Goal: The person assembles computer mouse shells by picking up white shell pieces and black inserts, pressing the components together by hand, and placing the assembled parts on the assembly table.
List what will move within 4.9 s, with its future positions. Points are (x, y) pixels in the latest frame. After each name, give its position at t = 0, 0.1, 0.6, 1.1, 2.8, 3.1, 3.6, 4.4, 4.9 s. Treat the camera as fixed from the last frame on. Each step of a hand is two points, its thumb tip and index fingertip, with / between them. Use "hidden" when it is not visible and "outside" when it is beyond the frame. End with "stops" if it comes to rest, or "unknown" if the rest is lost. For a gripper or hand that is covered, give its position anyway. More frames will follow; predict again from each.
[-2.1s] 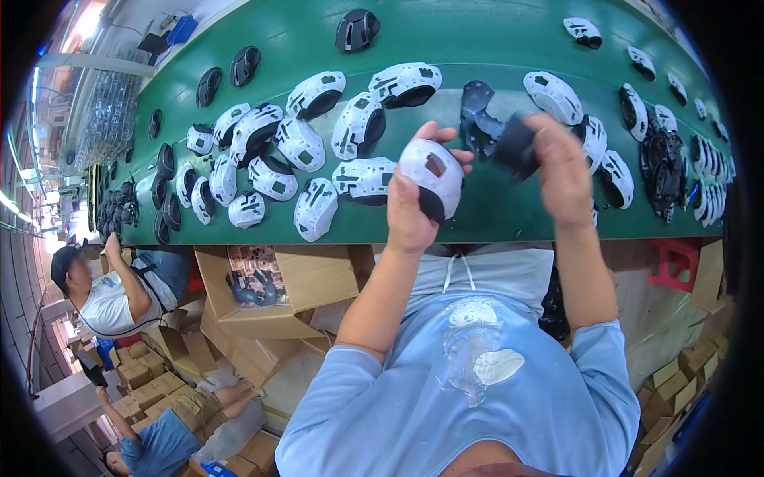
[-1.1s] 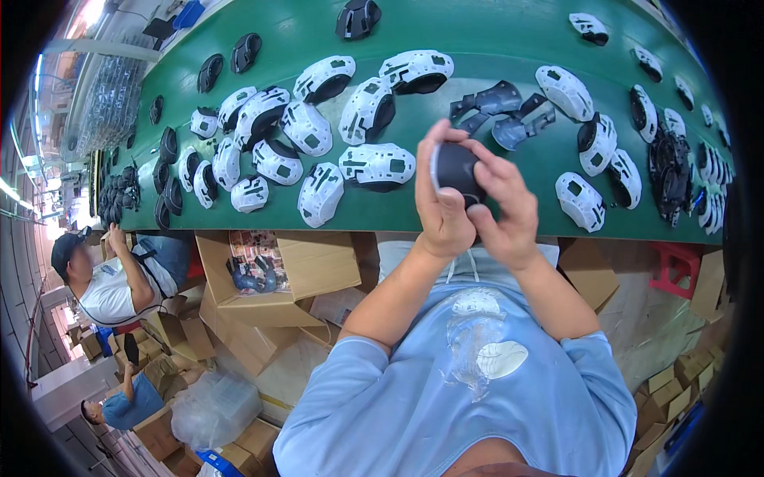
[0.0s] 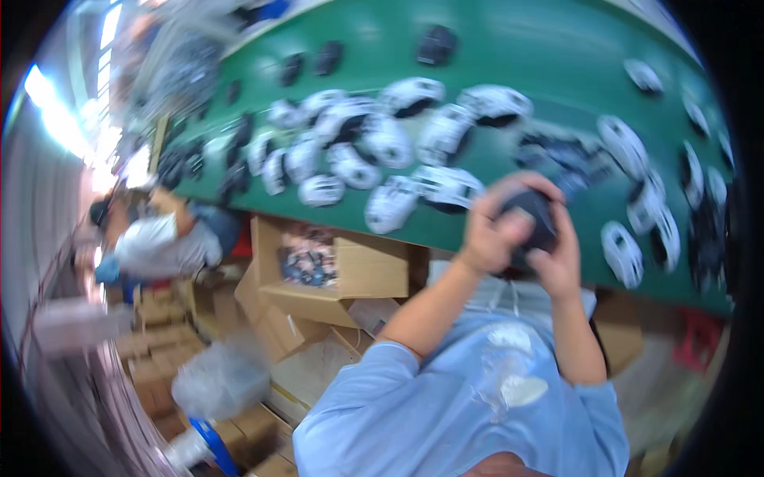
white mouse shell: (525, 224) (540, 225) (547, 249) (513, 77) (472, 42) stops
black mouse top cover: (528, 221) (541, 224) (547, 249) (513, 77) (472, 42) stops
white mouse shell: (643, 76) (643, 76) (643, 76) (643, 76) (537, 233) (506, 208) (515, 218) (564, 232) (567, 244)
black side insert: hidden hidden hidden hidden hidden hidden (699, 252) (576, 240) (592, 232)
left hand: (526, 221)/(543, 185) (542, 230)/(547, 197) (549, 257)/(537, 247) (492, 22)/(513, 48) (496, 191)/(516, 192) (457, 175)/(482, 167) (474, 182)/(488, 179) (521, 189)/(537, 207) (546, 207)/(554, 191)
right hand: (529, 246)/(541, 199) (549, 244)/(557, 199) (560, 259)/(559, 224) (583, 244)/(586, 206) (698, 240)/(706, 239) (696, 251)/(700, 252) (693, 243)/(701, 247) (585, 239)/(586, 221) (600, 221)/(603, 205)

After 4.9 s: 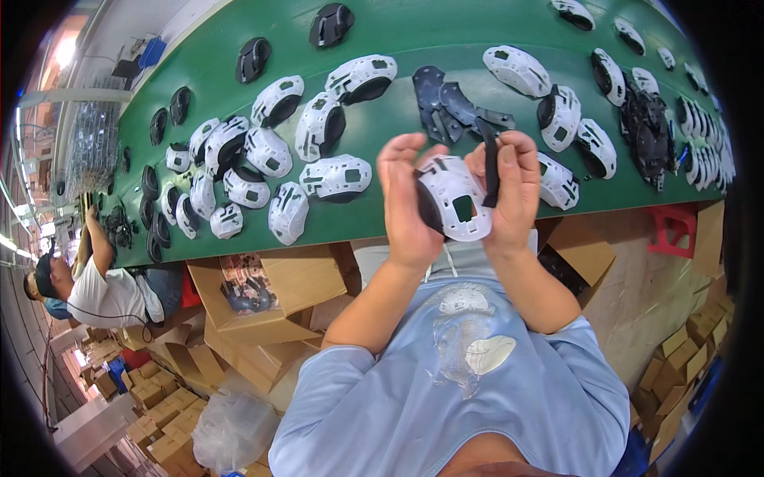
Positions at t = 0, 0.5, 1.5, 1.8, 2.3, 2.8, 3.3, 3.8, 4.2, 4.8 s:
white mouse shell: (454, 197) (415, 179) (427, 190) (422, 183) (448, 178) (440, 195) (424, 192) (388, 164) (368, 171) (394, 175)
black side insert: (491, 171) (477, 183) (451, 181) (450, 185) (476, 160) (446, 166) (431, 167) (382, 168) (370, 196) hidden
black mouse top cover: (470, 110) (470, 110) (470, 110) (470, 110) (470, 110) (470, 110) (470, 110) (470, 110) (473, 111) (410, 167)
left hand: (428, 164)/(436, 142) (401, 165)/(415, 158) (414, 187)/(429, 167) (409, 183)/(420, 168) (442, 189)/(427, 148) (417, 172)/(435, 155) (399, 192)/(403, 156) (358, 166)/(375, 145) (331, 156)/(369, 118) (389, 180)/(400, 124)
right hand: (495, 155)/(494, 137) (486, 173)/(484, 135) (455, 204)/(453, 176) (454, 208)/(459, 176) (468, 172)/(469, 146) (449, 172)/(454, 165) (440, 177)/(444, 169) (416, 182)/(400, 155) (485, 130)/(484, 108) (444, 180)/(438, 143)

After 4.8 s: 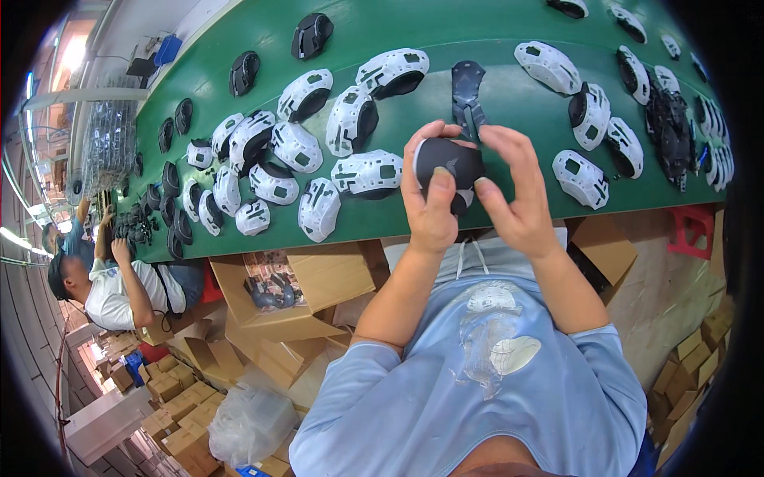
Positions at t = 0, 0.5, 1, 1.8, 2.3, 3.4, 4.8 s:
white mouse shell: (444, 174) (455, 179) (445, 180) (456, 186) (487, 158) (482, 204) (374, 11)
black mouse top cover: (451, 165) (485, 167) (447, 173) (457, 184) (481, 160) (480, 207) (374, 11)
white mouse shell: (568, 6) (568, 6) (568, 6) (568, 6) (568, 6) (568, 6) outside
left hand: (434, 178)/(439, 120) (423, 195)/(457, 128) (457, 162)/(449, 127) (429, 166)/(449, 133) (457, 157)/(462, 124) (478, 216)/(463, 206) (524, 15)/outside
right hand: (484, 179)/(479, 142) (493, 196)/(505, 154) (475, 209)/(474, 168) (467, 223)/(477, 166) (501, 199)/(494, 174) (490, 225)/(484, 183) (660, 157)/(667, 151)

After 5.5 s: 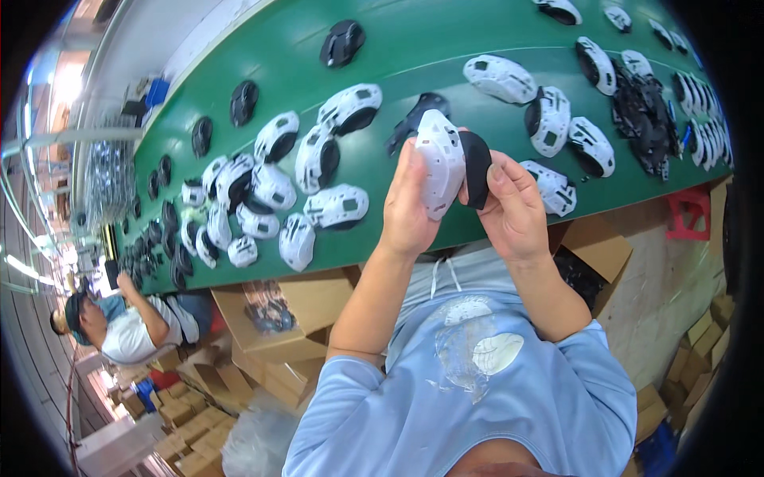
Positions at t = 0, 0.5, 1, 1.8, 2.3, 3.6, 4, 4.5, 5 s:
white mouse shell: (438, 162) (412, 200) (400, 216) (393, 220) (414, 226) (345, 193) (362, 170) (393, 215) (395, 211)
black side insert: (475, 167) (433, 205) (422, 201) (414, 194) (425, 193) (362, 215) (370, 197) hidden hidden
black mouse top cover: (418, 117) (418, 117) (418, 117) (418, 117) (418, 117) (424, 120) (440, 148) (455, 186) (420, 196)
left hand: (416, 150)/(451, 128) (366, 170)/(406, 150) (372, 190)/(381, 182) (381, 197)/(380, 188) (390, 199)/(415, 180) (341, 200)/(345, 167) (353, 176)/(376, 124) (357, 203)/(400, 161) (350, 231)/(389, 151)
right hand: (500, 167)/(472, 147) (451, 205)/(435, 181) (428, 215)/(420, 184) (428, 215)/(422, 188) (425, 197)/(429, 188) (465, 112)/(443, 104) (463, 149)/(452, 133) (445, 198)/(450, 151) (420, 229)/(421, 180)

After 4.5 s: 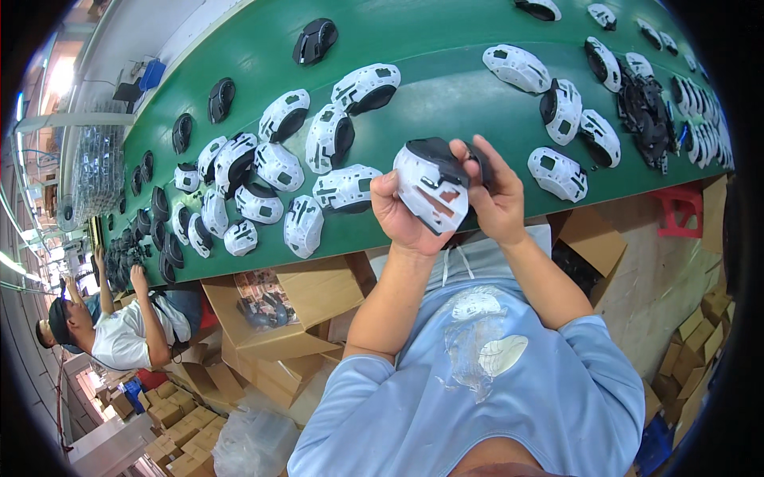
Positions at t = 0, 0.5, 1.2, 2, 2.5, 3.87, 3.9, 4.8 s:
white mouse shell: (431, 185) (438, 177) (426, 173) (447, 158) (406, 185) (379, 26) (374, 20) (363, 21)
black mouse top cover: (477, 167) (452, 170) (425, 166) (440, 160) (404, 180) (379, 26) (375, 19) (363, 21)
white mouse shell: (538, 7) (538, 7) (538, 7) (538, 7) (538, 7) (538, 7) (538, 7) outside
left hand: (383, 175)/(432, 134) (388, 198)/(418, 124) (423, 154)/(424, 121) (420, 176)/(434, 140) (354, 184)/(385, 135) outside outside (488, 22)/outside
right hand: (469, 178)/(474, 131) (451, 204)/(457, 152) (453, 195)/(441, 159) (483, 177)/(476, 138) (423, 223)/(418, 182) (548, 129)/(540, 96) (565, 130)/(557, 104) (626, 112)/(633, 105)

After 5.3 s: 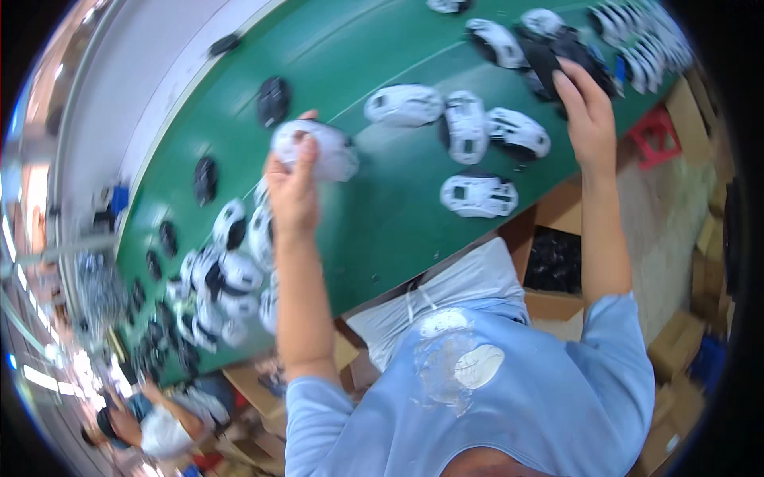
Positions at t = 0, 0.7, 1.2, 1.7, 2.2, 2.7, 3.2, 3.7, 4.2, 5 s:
white mouse shell: (314, 150) (322, 273) (320, 278) (317, 293) (328, 286) (344, 285) (325, 276) (313, 242) (346, 233) (354, 236)
black side insert: (543, 66) (361, 252) (363, 242) (360, 261) (359, 249) (371, 242) (350, 232) (320, 248) (352, 222) (365, 224)
left hand: (310, 132)/(310, 127) (296, 241)/(325, 210) (309, 254)/(318, 238) (315, 284)/(311, 263) (322, 256)/(319, 238) (333, 251)/(352, 232) (303, 258)/(320, 234) (301, 253)/(321, 211) (352, 210)/(359, 195) (304, 358)/(289, 363)
right hand: (551, 80)/(540, 66) (379, 250)/(362, 229) (379, 258)/(370, 236) (374, 272)/(362, 250) (376, 263)/(363, 242) (369, 243)/(374, 237) (366, 239)/(366, 231) (364, 258)/(345, 253) (382, 240)/(374, 196) (374, 227)/(350, 206)

